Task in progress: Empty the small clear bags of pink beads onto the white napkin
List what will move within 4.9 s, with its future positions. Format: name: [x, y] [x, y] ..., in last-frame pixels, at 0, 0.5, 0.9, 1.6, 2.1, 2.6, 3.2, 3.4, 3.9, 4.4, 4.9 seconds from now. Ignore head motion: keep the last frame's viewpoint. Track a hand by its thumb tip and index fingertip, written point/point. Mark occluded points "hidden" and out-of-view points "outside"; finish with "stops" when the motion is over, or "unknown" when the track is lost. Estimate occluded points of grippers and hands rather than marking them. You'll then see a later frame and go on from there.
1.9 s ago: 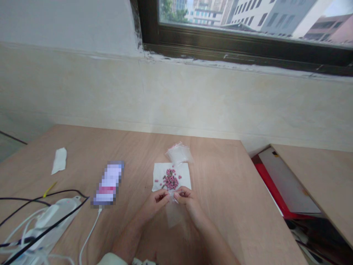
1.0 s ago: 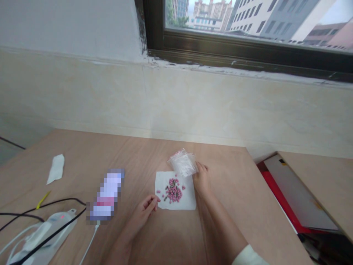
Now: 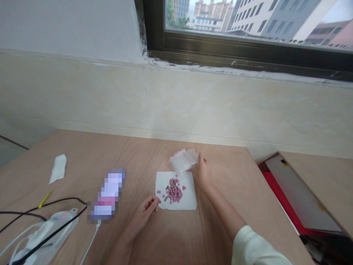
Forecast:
small clear zip bag: [192, 157] [203, 157] [184, 160] [184, 156] stops
left hand: [158, 199]/[160, 205] [158, 199]/[159, 203] [157, 199]/[158, 204] [154, 200]/[155, 206] [154, 202]/[154, 209] stops
right hand: [197, 165]/[200, 153] [215, 161]/[213, 154] [192, 171]/[185, 160] [186, 165]/[184, 156] [207, 193]/[203, 197] [205, 204]/[203, 208] stops

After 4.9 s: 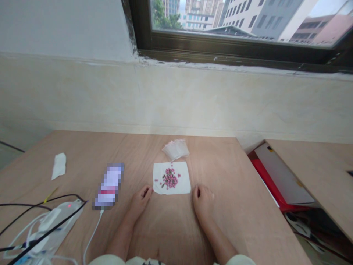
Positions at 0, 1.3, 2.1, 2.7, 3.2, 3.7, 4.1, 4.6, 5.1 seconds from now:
small clear zip bag: [180, 148] [179, 148] [186, 172] [172, 205] [168, 207] [165, 193] [157, 182] [156, 179] [157, 179]
left hand: [153, 189]/[153, 194] [153, 187]/[153, 193] [158, 185]/[160, 182] [171, 202]/[169, 207] [161, 201]/[161, 205] [163, 202]/[170, 186] [159, 187]/[159, 176] [158, 183]/[157, 172] [160, 182]/[159, 172]
right hand: [197, 187]/[197, 192] [186, 157]/[185, 148] [199, 168]/[195, 170] [176, 198]/[178, 204] [173, 202]/[177, 209] [173, 190]/[174, 195] [173, 165]/[174, 169] [171, 163]/[171, 165] [174, 164]/[174, 165]

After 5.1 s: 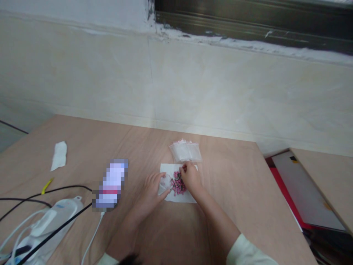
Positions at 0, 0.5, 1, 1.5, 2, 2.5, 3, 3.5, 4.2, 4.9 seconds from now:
right hand: [184, 168]/[183, 168] [189, 181]/[188, 178] [188, 183]/[189, 178] [191, 181]/[190, 182] [183, 181]/[183, 182] [183, 180]/[182, 181] [183, 180]/[183, 181] [183, 181]/[182, 182] [183, 182]/[181, 182] [172, 191]/[171, 191]

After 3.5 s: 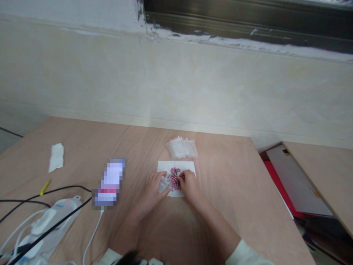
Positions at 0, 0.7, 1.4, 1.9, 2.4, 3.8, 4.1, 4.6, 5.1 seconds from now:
small clear zip bag: [165, 182] [165, 182] [166, 185] [168, 184] [167, 182] [170, 186] [178, 197] [183, 205] [184, 210]
left hand: [169, 187]/[168, 174] [169, 187]/[167, 174] [169, 188]/[169, 173] [156, 181]/[159, 176] [155, 178]/[159, 177] [162, 183]/[163, 178] [168, 190]/[170, 184] [174, 196]/[175, 199] [179, 196]/[178, 201]
right hand: [180, 177]/[179, 178] [179, 177]/[178, 177] [169, 186]/[168, 186] [178, 181]/[176, 185] [182, 173]/[182, 172] [180, 181]/[176, 180] [184, 192]/[178, 192] [189, 194]/[191, 196] [185, 195]/[186, 198]

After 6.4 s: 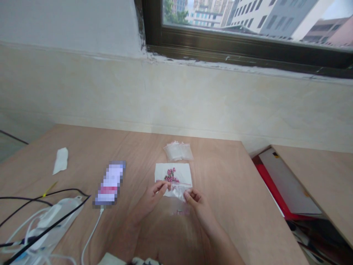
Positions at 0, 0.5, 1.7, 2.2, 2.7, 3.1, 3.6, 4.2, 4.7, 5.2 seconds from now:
small clear zip bag: [179, 198] [210, 183] stops
small clear zip bag: hidden hidden [170, 190] [168, 200] [166, 196] [158, 182] stops
left hand: [167, 186]/[170, 190] [159, 185]/[160, 191] [172, 203]/[165, 207] [163, 197]/[159, 200] [165, 204]/[170, 185] [158, 188]/[158, 175] [160, 185]/[160, 172] stops
right hand: [187, 192]/[187, 197] [195, 164]/[195, 156] [171, 198]/[175, 203] [173, 202]/[176, 208] [174, 191]/[175, 199] [177, 172]/[177, 170] [173, 172]/[172, 172] [177, 171]/[174, 171] [174, 172]/[173, 171] [178, 174]/[175, 174]

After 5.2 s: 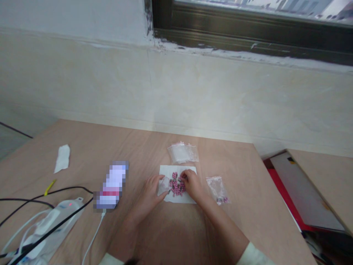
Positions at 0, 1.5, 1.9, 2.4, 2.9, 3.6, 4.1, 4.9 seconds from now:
small clear zip bag: [163, 185] [164, 185] [164, 186] [164, 186] [163, 189] [165, 194] [165, 195] [171, 195]
left hand: [166, 191]/[166, 178] [167, 191]/[166, 178] [166, 191]/[165, 178] [167, 193]/[166, 180] [168, 195]/[167, 182] [167, 201]/[166, 186] [168, 204]/[168, 187] [176, 200]/[173, 185]
right hand: [184, 178]/[181, 178] [182, 180]/[179, 180] [183, 181]/[183, 179] [185, 184]/[182, 184] [186, 184]/[183, 183] [191, 191]/[186, 188] [189, 191]/[188, 191] [178, 198]/[176, 196]

